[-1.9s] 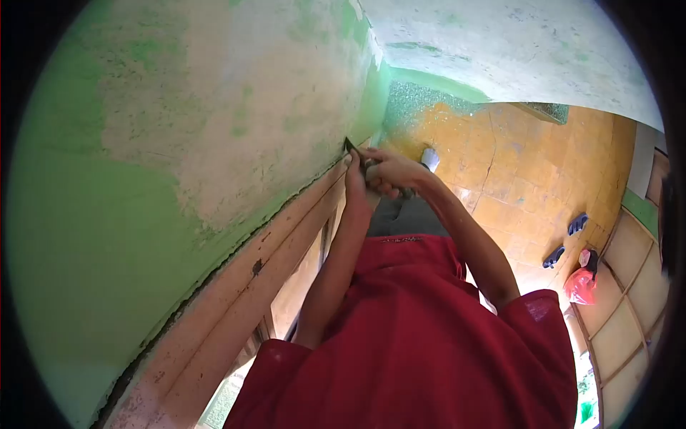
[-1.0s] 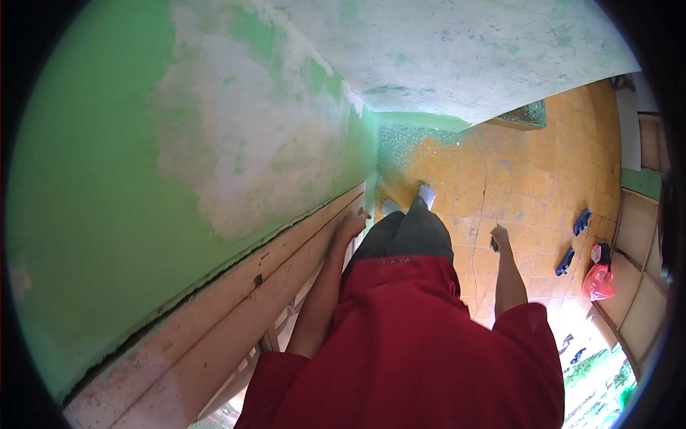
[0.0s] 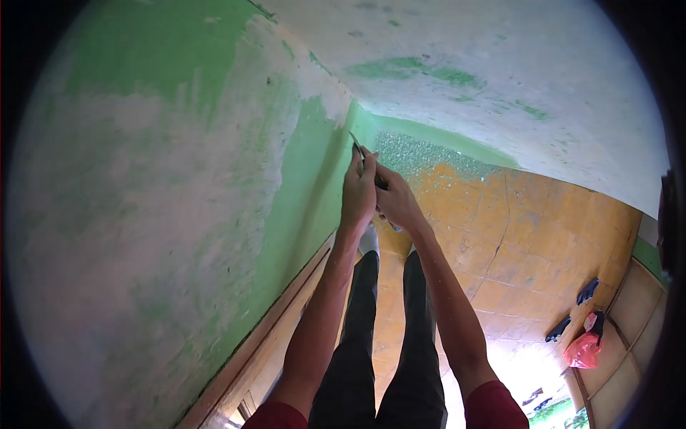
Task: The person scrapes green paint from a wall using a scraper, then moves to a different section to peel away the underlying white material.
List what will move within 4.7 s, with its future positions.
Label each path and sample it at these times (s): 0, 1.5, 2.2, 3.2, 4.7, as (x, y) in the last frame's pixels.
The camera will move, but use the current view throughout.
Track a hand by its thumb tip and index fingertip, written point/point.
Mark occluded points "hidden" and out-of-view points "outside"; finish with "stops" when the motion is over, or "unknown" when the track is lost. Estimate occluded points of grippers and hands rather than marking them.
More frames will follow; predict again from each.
scraper with black and yellow handle: (371, 169) (365, 129) (361, 159) (359, 166) (365, 139)
small flat metal scraper blade: hidden (352, 136) (347, 168) (348, 175) (355, 147)
left hand: (367, 151)/(366, 144) (364, 127)/(373, 133) (355, 149)/(366, 146) (356, 153)/(367, 159) (366, 130)/(374, 132)
right hand: (369, 182)/(366, 152) (369, 154)/(362, 142) (369, 175)/(360, 169) (370, 180)/(360, 171) (372, 154)/(365, 145)

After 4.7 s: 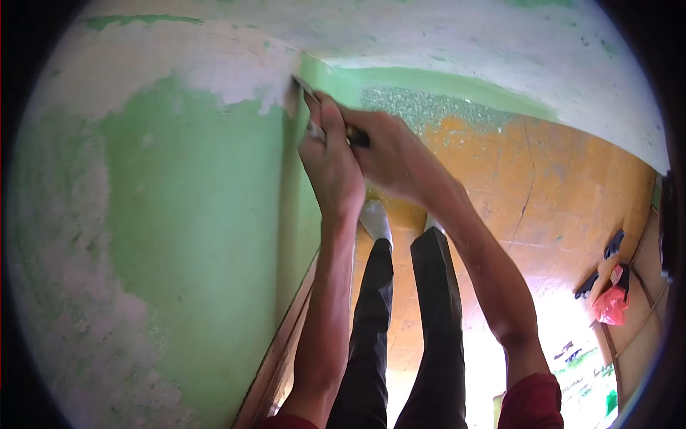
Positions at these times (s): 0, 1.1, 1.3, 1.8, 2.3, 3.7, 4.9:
scraper with black and yellow handle: (330, 114) (333, 168) (332, 165) (327, 210) (326, 200) (319, 154) (322, 178)
small flat metal scraper blade: (316, 131) (325, 192) (322, 184) (315, 230) (313, 221) (300, 179) (306, 207)
left hand: (327, 98)/(344, 97) (334, 156)/(336, 135) (330, 156)/(334, 135) (323, 187)/(317, 160) (327, 193)/(320, 163) (312, 146)/(304, 124) (318, 174)/(306, 155)
right hand: (347, 137)/(334, 123) (342, 192)/(334, 177) (343, 195)/(330, 178) (347, 220)/(339, 204) (346, 224)/(324, 180) (330, 175)/(318, 143) (334, 198)/(321, 175)

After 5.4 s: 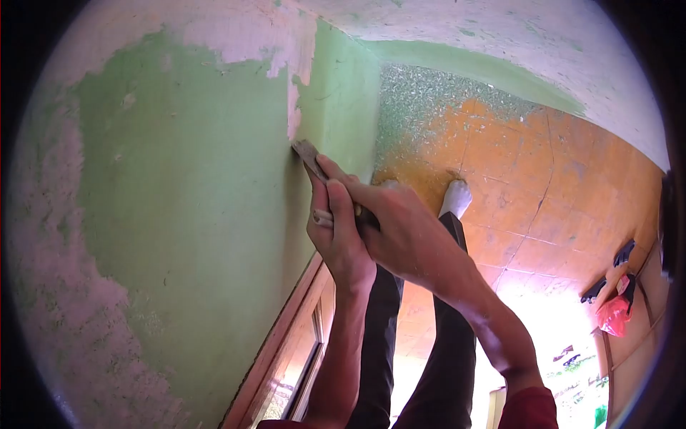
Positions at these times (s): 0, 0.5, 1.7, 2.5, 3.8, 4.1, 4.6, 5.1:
scraper with black and yellow handle: (338, 189) (340, 139) (344, 127) (346, 160) (355, 115) (350, 91) (349, 113) (412, 149)
small flat metal scraper blade: (324, 219) (323, 172) (329, 157) (335, 193) (348, 144) (336, 116) (336, 138) hidden
left hand: (332, 169)/(338, 147) (334, 133)/(339, 112) (340, 118)/(337, 95) (335, 150)/(312, 128) (354, 105)/(338, 89) (343, 79)/(344, 59) (339, 101)/(338, 85) (406, 162)/(401, 168)
right hand: (351, 203)/(335, 173) (354, 167)/(338, 138) (362, 153)/(336, 109) (358, 179)/(344, 164) (375, 139)/(342, 102) (363, 126)/(331, 85) (364, 139)/(337, 105) (420, 169)/(406, 130)

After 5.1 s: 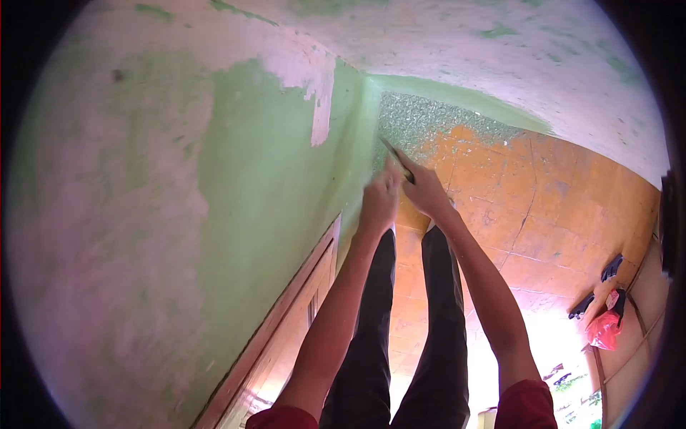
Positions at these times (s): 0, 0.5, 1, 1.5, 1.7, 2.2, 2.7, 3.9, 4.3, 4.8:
scraper with black and yellow handle: (402, 164) (508, 311) (427, 180) (344, 139) (345, 130) (346, 150) (348, 135) (392, 246) (378, 244) (379, 273)
small flat metal scraper blade: hidden hidden hidden (327, 152) (328, 144) (328, 166) (327, 149) (376, 235) (392, 253) (322, 129)
left hand: (396, 173)/(392, 179) (386, 275)/(383, 281) (390, 168)/(388, 162) (331, 136)/(352, 127) (333, 125)/(351, 117) (331, 134)/(348, 122) (339, 127)/(345, 112) (380, 221)/(387, 228) (350, 211)/(368, 226) (375, 234)/(375, 250)
right hand: (407, 181)/(398, 149) (502, 308)/(506, 293) (423, 183)/(412, 152) (350, 146)/(332, 114) (352, 134)/(335, 106) (351, 150)/(333, 121) (351, 140)/(336, 111) (396, 267)/(392, 245) (390, 252)/(392, 242) (331, 140)/(331, 132)

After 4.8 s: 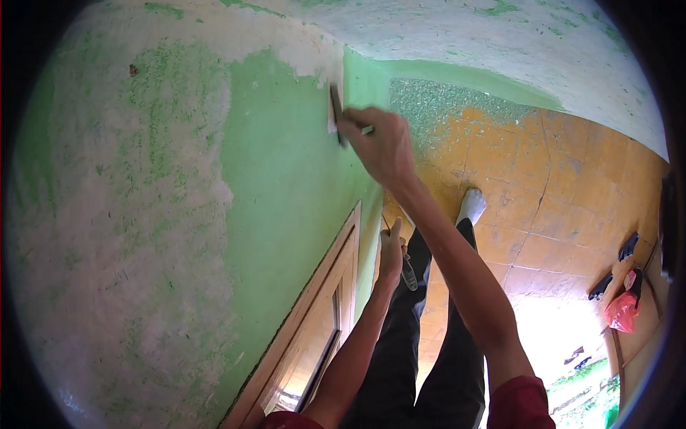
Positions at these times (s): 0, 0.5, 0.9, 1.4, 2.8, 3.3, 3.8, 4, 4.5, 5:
scraper with black and yellow handle: (402, 257) (390, 257) (392, 262) (387, 256) (368, 157) (372, 167) (367, 141) (366, 146) (360, 152) (361, 129)
small flat metal scraper blade: (338, 115) (348, 132) (350, 120) (424, 214) (371, 137) (373, 141) (362, 118) (358, 123) (354, 129) (359, 110)
left hand: (396, 218)/(397, 235) (391, 221)/(388, 234) (398, 235)/(395, 246) (389, 224)/(397, 237) (342, 144)/(378, 140) (369, 139)/(389, 151) (367, 117)/(384, 132) (362, 121)/(379, 136) (355, 130)/(377, 143) (353, 110)/(381, 127)
right hand: (347, 125)/(346, 118) (357, 144)/(354, 132) (358, 134)/(355, 125) (426, 213)/(427, 205) (374, 175)/(359, 127) (376, 179)/(367, 152) (376, 165)/(375, 147) (373, 168)/(373, 150) (368, 177)/(367, 158) (371, 158)/(369, 140)

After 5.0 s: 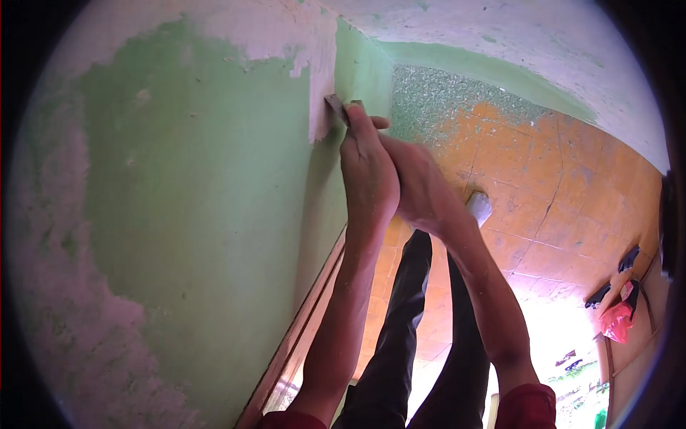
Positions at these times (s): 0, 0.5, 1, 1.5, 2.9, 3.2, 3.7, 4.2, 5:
scraper with black and yellow handle: (359, 134) (360, 117) (361, 133) (366, 88) (408, 219) hidden hidden hidden (419, 143)
small flat metal scraper blade: (357, 107) (359, 90) (364, 106) (370, 67) (381, 145) (345, 156) (348, 154) (356, 110) (365, 62)
left hand: (348, 108)/(386, 129) (346, 87)/(382, 108) (346, 100)/(384, 127) (366, 67)/(396, 92) (388, 182)/(394, 198) (328, 157)/(367, 139) (345, 150)/(366, 146) (352, 134)/(377, 139) (362, 64)/(381, 52)
right hand: (371, 175)/(369, 150) (376, 157)/(375, 135) (378, 166)/(369, 142) (381, 132)/(378, 111) (400, 189)/(377, 131) (375, 185)/(350, 140) (371, 180)/(345, 140) (378, 135)/(346, 87) (383, 85)/(357, 48)

